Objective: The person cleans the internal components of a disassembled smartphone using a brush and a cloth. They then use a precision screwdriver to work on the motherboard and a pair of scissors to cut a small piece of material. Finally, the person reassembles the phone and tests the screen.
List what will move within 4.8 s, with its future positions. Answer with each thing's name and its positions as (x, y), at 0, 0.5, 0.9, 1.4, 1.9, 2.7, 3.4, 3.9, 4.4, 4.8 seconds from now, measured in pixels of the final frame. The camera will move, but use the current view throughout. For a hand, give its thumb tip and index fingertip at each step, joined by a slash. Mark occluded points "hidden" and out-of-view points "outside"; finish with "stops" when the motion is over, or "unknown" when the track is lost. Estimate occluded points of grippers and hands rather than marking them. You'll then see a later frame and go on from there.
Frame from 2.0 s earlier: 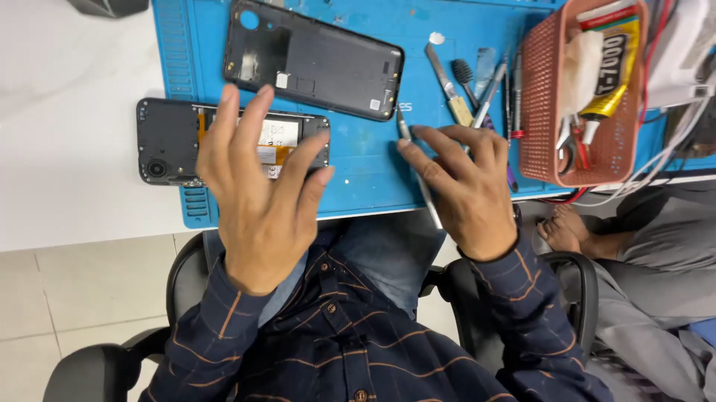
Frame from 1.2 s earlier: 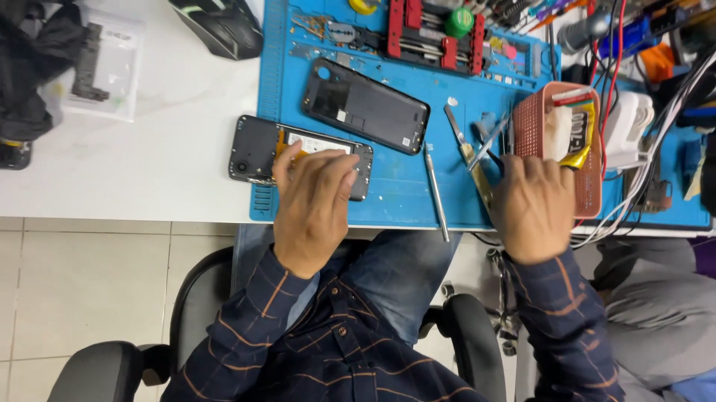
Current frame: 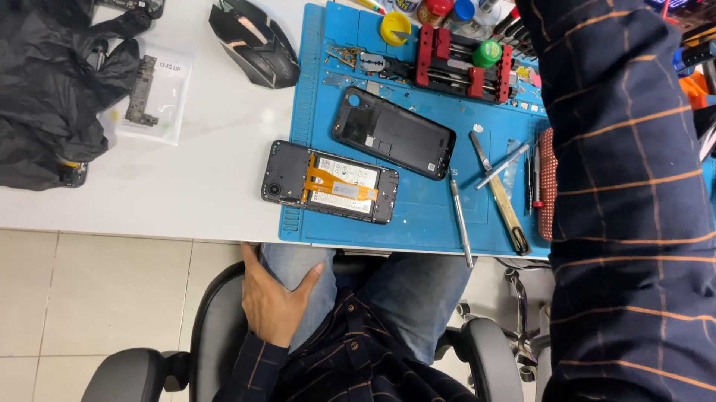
black and purple toothbrush: hidden hidden (474, 233) (461, 237) (467, 241) (464, 242) (483, 234) (480, 235) (495, 230) (491, 249)
left hand: (320, 267)/(241, 243) (289, 261)/(241, 244) (287, 261)/(258, 243) (285, 260)/(268, 241) (285, 260)/(275, 245) (286, 257)/(263, 237) (289, 256)/(263, 237) (290, 256)/(265, 237) (301, 267)/(268, 236) (390, 292)/(398, 285)

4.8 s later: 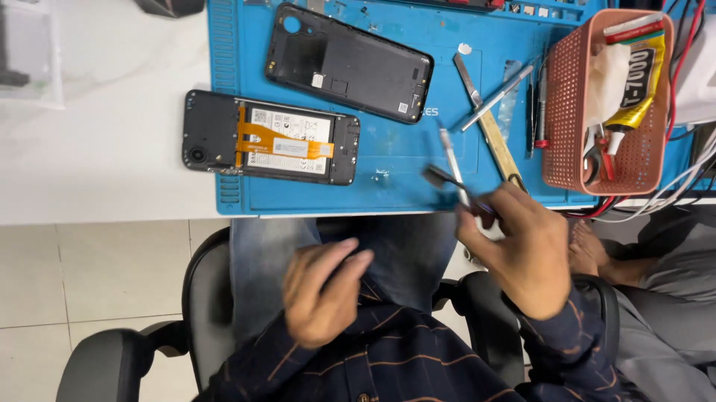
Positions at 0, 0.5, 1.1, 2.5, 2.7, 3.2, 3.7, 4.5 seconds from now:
silver craft knife: (454, 170) (320, 256) (329, 235) stops
black and purple toothbrush: (475, 201) (479, 227) (445, 201) (429, 213) (429, 212) (453, 202) (439, 200) (444, 204)
left hand: (355, 259)/(361, 252) (356, 227)/(351, 223) (375, 210)/(349, 190) stops
right hand: (464, 212)/(486, 231) (478, 260)/(461, 224) (449, 222)/(451, 187) (442, 223)/(442, 208) (444, 223)/(444, 205) (450, 211)/(453, 195) (443, 209)/(443, 192) (455, 216)/(452, 203)

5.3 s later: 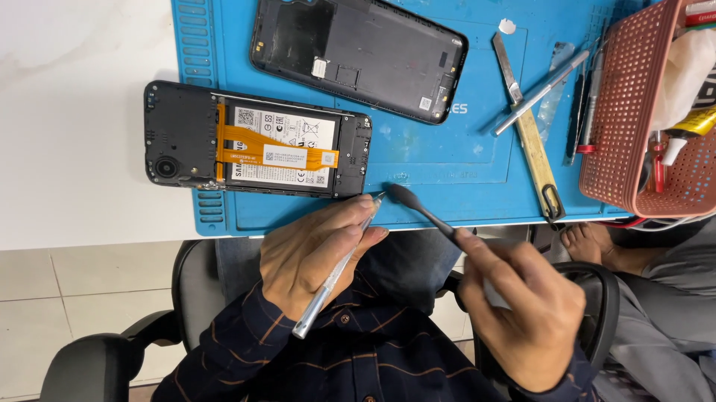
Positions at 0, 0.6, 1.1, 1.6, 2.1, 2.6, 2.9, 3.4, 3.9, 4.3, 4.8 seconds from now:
silver craft knife: (337, 268) (339, 267) (337, 266) (333, 266) (329, 265) (324, 269) (315, 276) stops
black and purple toothbrush: (451, 233) (460, 243) (462, 233) (509, 215) (550, 122) stops
white cleaning cloth: (682, 78) (682, 78) (682, 78) (682, 78) (682, 78) (447, 215) (387, 190) (395, 175) (379, 177) (378, 199) (385, 216)
left hand: (386, 229)/(356, 228) (386, 228)/(353, 228) (384, 229)/(357, 229) (380, 229)/(353, 229) (378, 230)/(350, 231) (381, 236)/(344, 233) (371, 238)/(335, 236) (365, 234)/(326, 235) (366, 234)/(326, 238) stops
right hand: (468, 251)/(462, 230) (471, 261)/(470, 242) (472, 252)/(472, 237) (533, 242)/(529, 236) (676, 93)/(697, 96) (455, 224)/(474, 214) (410, 214)/(394, 196) (429, 197)/(405, 178) (417, 194)/(391, 181) (418, 218)/(390, 195) (415, 231)/(382, 203)

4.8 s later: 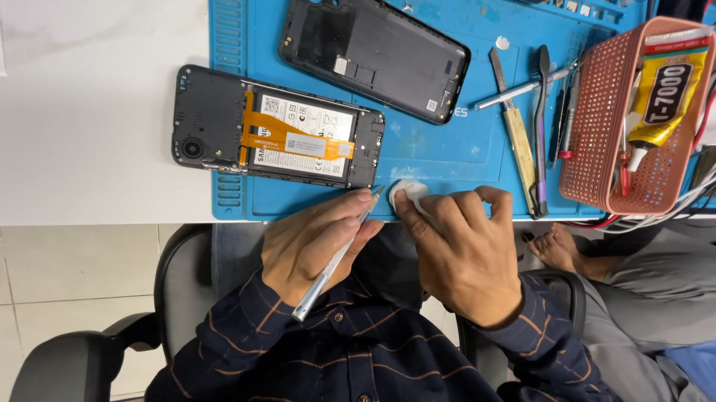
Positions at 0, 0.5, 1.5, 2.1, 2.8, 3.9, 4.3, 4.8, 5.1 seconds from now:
silver craft knife: (337, 257) (338, 258) (340, 256) (357, 254) (370, 253) (391, 244) (395, 244) (396, 239) (396, 237)
white cleaning cloth: (409, 197) (423, 181) (441, 193) (429, 186) (470, 168) (621, 125) (675, 110) (674, 101) (664, 80)
left hand: (383, 220)/(356, 218) (386, 222)/(355, 218) (388, 219)/(357, 217) (400, 220)/(375, 216) (414, 223)/(393, 214) (430, 226)/(422, 216) stops
right hand: (426, 218)/(396, 191) (445, 208)/(419, 186) (468, 205)/(436, 183) (440, 214)/(413, 190) (478, 174)/(454, 156) (597, 232)/(593, 231) (656, 110)/(651, 95) (682, 84)/(659, 90) (685, 99)/(666, 116)

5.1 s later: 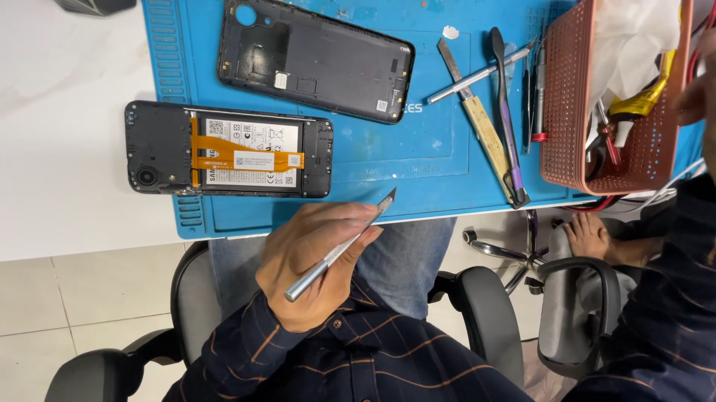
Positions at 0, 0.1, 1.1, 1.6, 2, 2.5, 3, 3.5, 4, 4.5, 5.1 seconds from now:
silver craft knife: (342, 246) (340, 249) (465, 226) (460, 227) (453, 230) (448, 230) (449, 232) (479, 251) (478, 233) (482, 217) (483, 205)
opened smartphone with exposed battery: (228, 150) (228, 150) (228, 150) (228, 150) (228, 150) (228, 150) (228, 150) (228, 150) (228, 150) (249, 166) (346, 184)
left hand: (379, 233)/(357, 223) (382, 237)/(360, 224) (389, 177)/(391, 171) (390, 176)/(383, 171) (384, 181)/(381, 173) (376, 180)/(377, 168) (376, 179)/(374, 167) (357, 210)/(340, 174) (242, 202)/(180, 111) (211, 227)/(124, 80) (321, 223)/(272, 107)

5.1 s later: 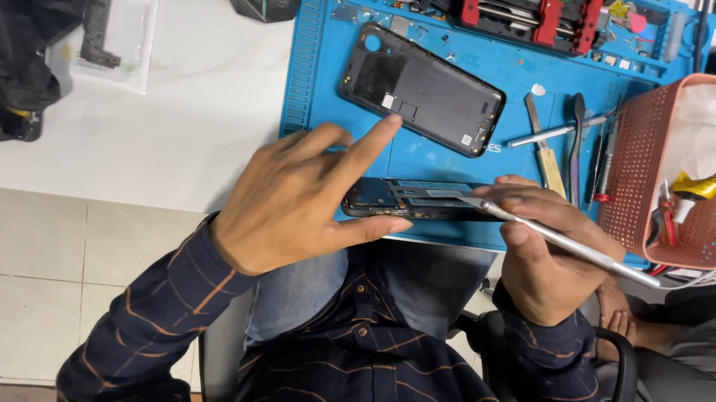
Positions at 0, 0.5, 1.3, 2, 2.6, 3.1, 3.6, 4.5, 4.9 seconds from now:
silver craft knife: (562, 241) (549, 219) (537, 217) (538, 221) (540, 221) (538, 222) (538, 224) (500, 264) (499, 261)
opened smartphone with exposed battery: (425, 199) (427, 190) (422, 191) (423, 190) (421, 190) (422, 190) (423, 191) (428, 184) (428, 183)
left hand: (403, 228)/(393, 120) (398, 194)/(407, 193) (404, 188)/(408, 163) (413, 189)/(406, 161) (409, 190)/(402, 164) (410, 190)/(402, 163) (412, 187)/(403, 164) (408, 184)/(399, 164) (406, 184)/(397, 164)
right hand: (510, 230)/(511, 207) (489, 212)/(490, 191) (478, 215)/(478, 196) (473, 215)/(475, 198) (479, 215)/(479, 198) (473, 214)/(475, 199) (474, 216)/(473, 202) (456, 251)/(457, 226) (454, 245)/(458, 224)

